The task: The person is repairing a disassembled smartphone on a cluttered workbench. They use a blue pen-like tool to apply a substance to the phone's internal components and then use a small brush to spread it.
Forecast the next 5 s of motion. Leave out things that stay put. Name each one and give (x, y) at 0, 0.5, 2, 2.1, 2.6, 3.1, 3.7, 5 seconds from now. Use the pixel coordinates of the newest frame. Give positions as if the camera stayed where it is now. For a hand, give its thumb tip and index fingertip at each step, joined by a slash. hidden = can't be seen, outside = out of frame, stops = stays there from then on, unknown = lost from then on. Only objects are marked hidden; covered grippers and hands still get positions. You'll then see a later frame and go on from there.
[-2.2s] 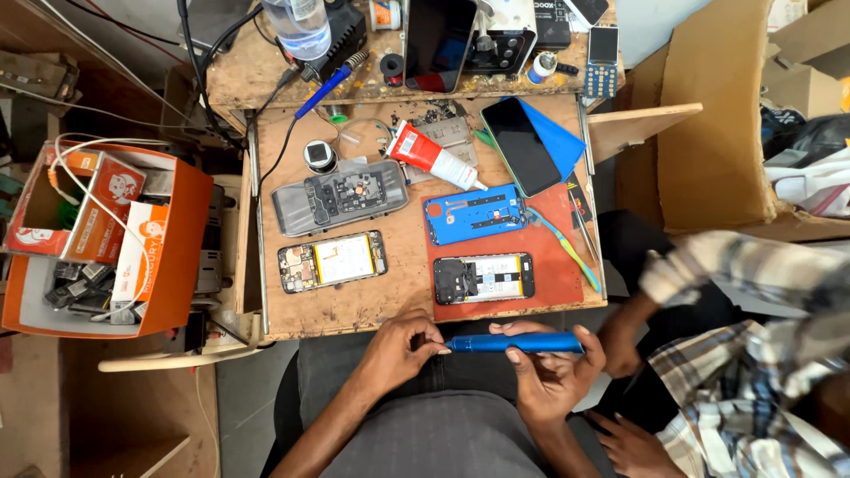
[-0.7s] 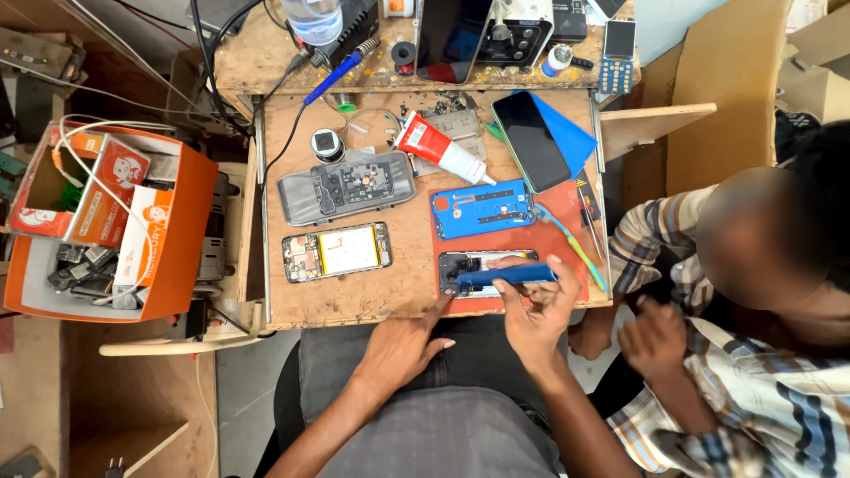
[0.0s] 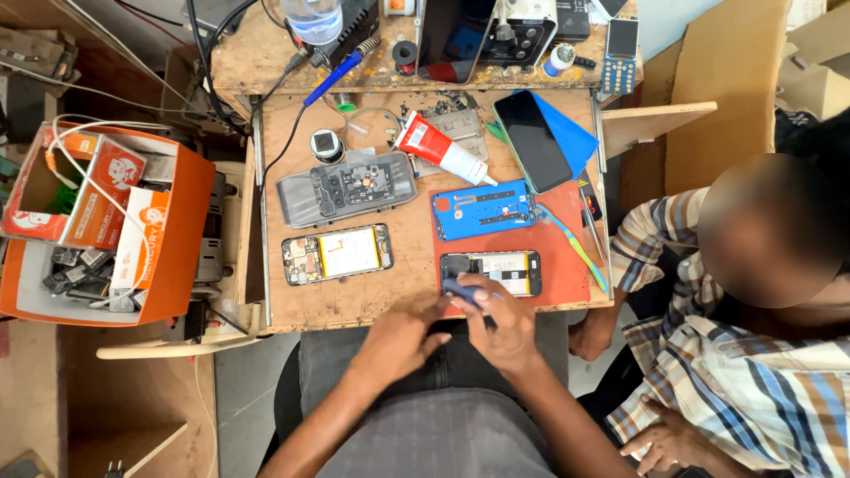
blue pen-like electric screwdriver: (464, 292) (469, 286) (521, 319) (522, 320) (506, 331) (511, 328) (500, 330) (481, 288)
left hand: (444, 338)/(446, 296) (469, 214)/(468, 206) (443, 336)/(441, 331) (442, 337)/(441, 331) (444, 345)/(441, 338) (442, 348)/(442, 339) (438, 345)/(439, 338) (425, 309)/(435, 267)
right hand: (457, 297)/(481, 289) (456, 293)/(479, 282) (517, 326)/(580, 295) (515, 326)/(579, 295) (498, 340)/(543, 307) (507, 336)/(555, 300) (493, 340)/(540, 304) (472, 298)/(508, 272)

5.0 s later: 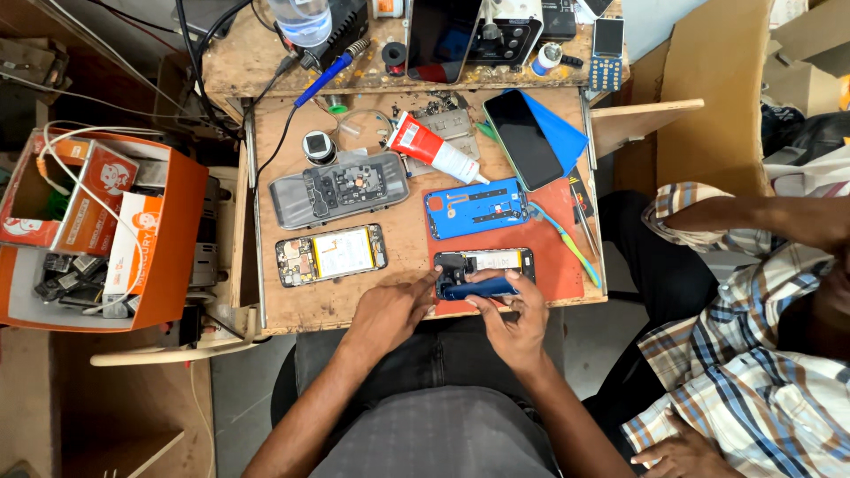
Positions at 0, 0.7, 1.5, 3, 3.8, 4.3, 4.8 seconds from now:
blue pen-like electric screwdriver: (481, 288) (455, 314) (543, 267) (562, 347) (528, 346) (547, 314) (488, 249)
left hand: (425, 310)/(435, 268) (457, 226)/(461, 215) (475, 201)/(474, 200) (473, 353)/(471, 345) (458, 356)/(456, 350) (443, 332)/(442, 293) (447, 341)/(437, 281)
right hand: (473, 298)/(508, 271) (444, 318)/(445, 316) (537, 269)/(601, 250) (563, 351)/(631, 331) (521, 357)/(573, 324) (536, 323)/(593, 299) (481, 255)/(527, 223)

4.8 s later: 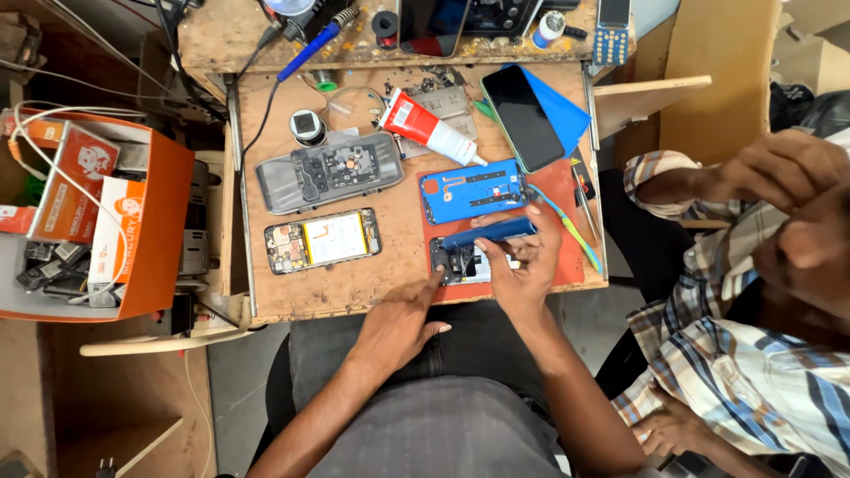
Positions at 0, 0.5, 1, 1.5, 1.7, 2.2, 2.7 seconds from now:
blue pen-like electric screwdriver: (487, 234) (475, 228) (469, 229) (461, 232) (458, 233) (518, 241) (568, 286)
left hand: (446, 329)/(435, 268) (443, 327)/(433, 269) (440, 328)/(433, 270) (440, 327)/(435, 270) (437, 311)/(431, 261) (411, 291)/(427, 246) (405, 293)/(430, 247)
right hand: (481, 241)/(529, 207) (467, 234)/(506, 199) (463, 236)/(495, 202) (455, 237)/(482, 207) (454, 239)/(479, 213) (508, 247)/(565, 220) (559, 291)/(636, 266)

